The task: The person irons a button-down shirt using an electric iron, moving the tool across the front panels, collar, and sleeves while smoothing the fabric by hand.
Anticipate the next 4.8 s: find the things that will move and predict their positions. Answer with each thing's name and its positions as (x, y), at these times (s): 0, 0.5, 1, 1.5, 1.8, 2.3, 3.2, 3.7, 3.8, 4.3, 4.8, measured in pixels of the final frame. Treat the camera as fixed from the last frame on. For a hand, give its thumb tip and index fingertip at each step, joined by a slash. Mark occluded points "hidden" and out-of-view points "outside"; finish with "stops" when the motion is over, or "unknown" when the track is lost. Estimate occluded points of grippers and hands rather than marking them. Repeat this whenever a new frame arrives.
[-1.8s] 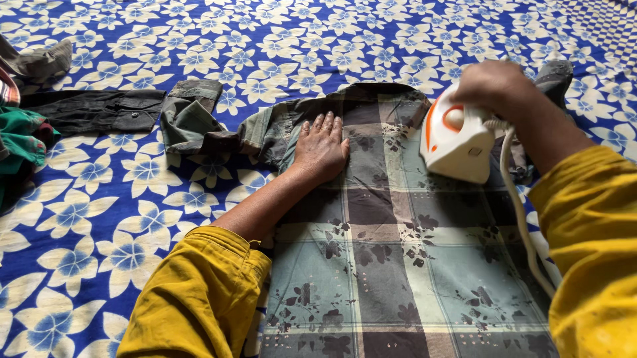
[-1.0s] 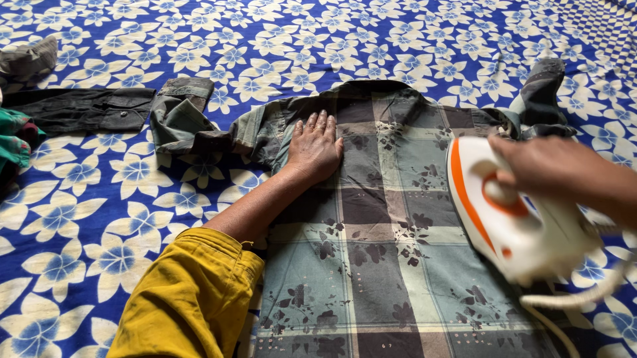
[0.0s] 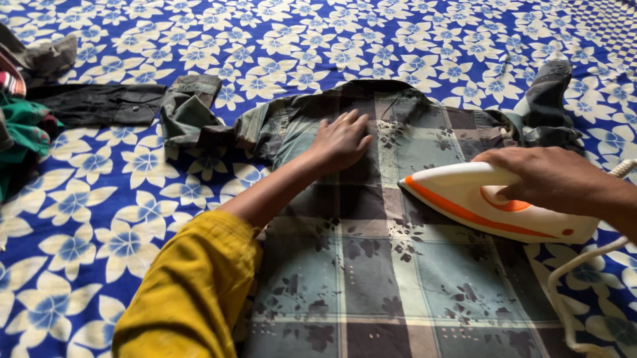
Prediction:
white and orange electric iron: (498, 204) (440, 206) (438, 209) (468, 176) (432, 212) (423, 150) (396, 185) (383, 187) (366, 166) (364, 218) (341, 153)
left hand: (369, 138)/(364, 114) (383, 135)/(378, 110) (382, 129)/(382, 110) (384, 124)/(382, 105) (373, 123)/(368, 99) (309, 118)/(304, 98) (295, 108)/(289, 97) (272, 102)/(280, 104) (273, 100)/(279, 104) (274, 102)/(280, 103) (279, 169)/(270, 154)
right hand: (490, 194)/(478, 163) (433, 200)/(413, 179) (429, 211)/(408, 190) (459, 173)/(445, 152) (432, 221)/(405, 191) (412, 139)/(404, 112) (387, 168)/(383, 145) (378, 169)/(363, 134) (359, 149)/(344, 113) (355, 194)/(343, 153) (330, 125)/(335, 109)

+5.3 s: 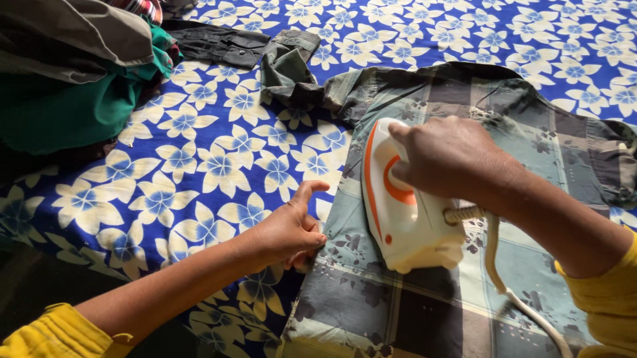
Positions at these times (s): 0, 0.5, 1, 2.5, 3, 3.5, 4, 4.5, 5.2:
white and orange electric iron: (410, 197) (378, 174) (372, 161) (327, 207) (351, 110) (335, 144) (334, 150) (349, 118) (352, 113)
left hand: (322, 238)/(323, 187) (329, 175)/(325, 165) (397, 145)/(386, 95) (341, 182)/(339, 127) (373, 88)/(363, 70) (354, 126)/(358, 90) (349, 134)/(356, 95) (367, 105)/(378, 71) (370, 100)/(380, 70)
right hand: (400, 166)/(398, 130) (415, 126)/(411, 106) (498, 181)/(500, 150) (493, 177)/(500, 147) (433, 120)/(429, 112) (439, 125)/(437, 113) (441, 125)/(438, 117) stops

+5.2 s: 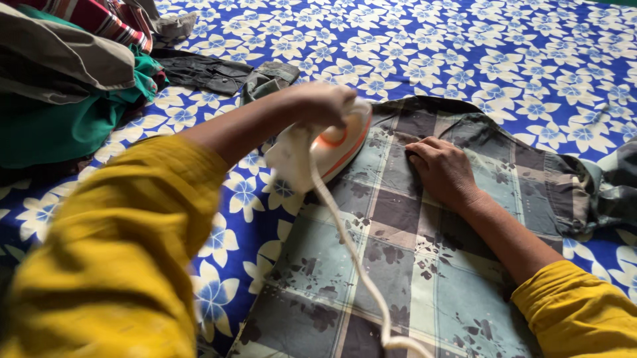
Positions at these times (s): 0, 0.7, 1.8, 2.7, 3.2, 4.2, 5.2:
white and orange electric iron: (322, 141) (331, 128) (344, 147) (378, 153) (412, 161) (418, 144) (407, 171)
left hand: (339, 130)/(351, 101) (350, 118)/(364, 90) (367, 132)/(380, 102) (398, 91)/(387, 96) (339, 115)/(336, 98) (335, 90)/(329, 101) (335, 104)/(338, 105)
right hand: (411, 155)/(409, 148) (410, 156)/(408, 147) (425, 148)/(430, 128) (398, 119)/(411, 111) (415, 154)/(396, 124) (425, 120)/(422, 112) (417, 144)/(414, 136)

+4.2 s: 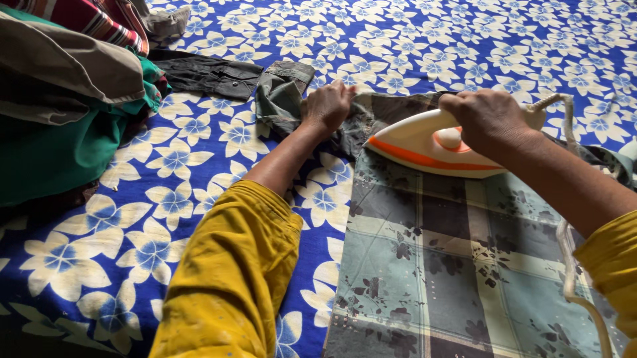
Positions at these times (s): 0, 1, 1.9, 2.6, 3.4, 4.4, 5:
white and orange electric iron: (448, 142) (442, 171) (480, 214) (428, 250) (454, 274) (507, 174) (457, 158)
left hand: (353, 88)/(345, 99) (354, 103)/(357, 103) (350, 97)/(352, 101) (353, 99)/(353, 99) (343, 102)/(355, 83) (358, 117)/(364, 108) (348, 105)/(355, 98)
right hand: (456, 117)/(452, 109) (453, 143)/(449, 135) (494, 182)/(489, 174) (421, 240)/(428, 214) (449, 277)/(451, 233) (490, 159)/(511, 145) (467, 140)/(469, 127)

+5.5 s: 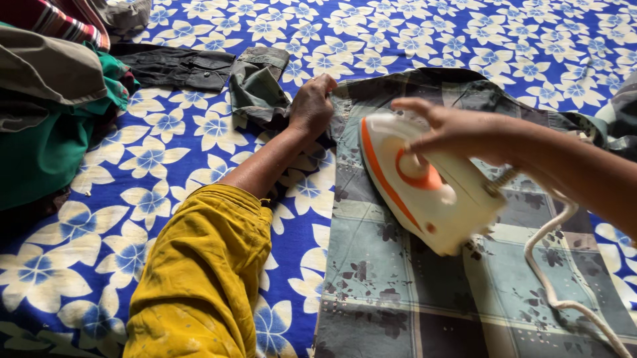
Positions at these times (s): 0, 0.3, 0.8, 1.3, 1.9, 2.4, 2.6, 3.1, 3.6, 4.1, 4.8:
white and orange electric iron: (430, 181) (386, 133) (370, 123) (373, 122) (373, 127) (371, 132) (370, 150) (380, 137) (422, 214) (378, 137) (515, 187)
left hand: (323, 92)/(333, 85) (324, 90)/(333, 85) (322, 92)/(331, 86) (324, 94)/(333, 87) (325, 90)/(334, 87) (324, 88)/(334, 86) (323, 90)/(335, 86) (323, 91)/(335, 86) (322, 92)/(336, 86) (323, 91)/(337, 85) (369, 121)/(363, 104)
right hand: (407, 157)/(399, 106) (380, 81)/(385, 62) (377, 66)/(384, 50) (380, 65)/(385, 49) (377, 72)/(379, 55) (373, 79)/(376, 60) (372, 100)/(371, 76) (381, 81)/(381, 60) (417, 164)/(404, 137) (380, 84)/(379, 66) (503, 153)/(480, 118)

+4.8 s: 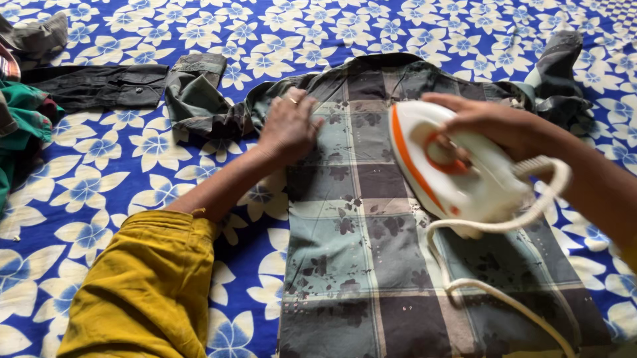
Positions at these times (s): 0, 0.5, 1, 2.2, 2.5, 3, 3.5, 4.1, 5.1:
white and orange electric iron: (456, 167) (516, 166) (492, 159) (388, 213) (377, 221) (512, 212) (590, 170) stops
grey-green plaid floral shirt: (400, 201) (400, 201) (400, 201) (400, 201) (400, 201) (400, 201) (400, 201) (410, 217) (402, 218)
left hand: (319, 119)/(311, 102) (330, 139)/(322, 113) (290, 109)/(285, 103) (284, 101)/(283, 100) (281, 100)/(279, 98) (277, 103)/(278, 101) (257, 235)/(280, 219) (280, 312)/(291, 313) (311, 106)/(299, 90)
right hand: (441, 137)/(420, 105) (505, 142)/(493, 109) (477, 139)/(462, 108) (378, 207)/(338, 186) (378, 220)/(329, 200) (517, 220)/(481, 188) (567, 214)/(567, 181) (569, 281)/(547, 249) (449, 120)/(455, 97)

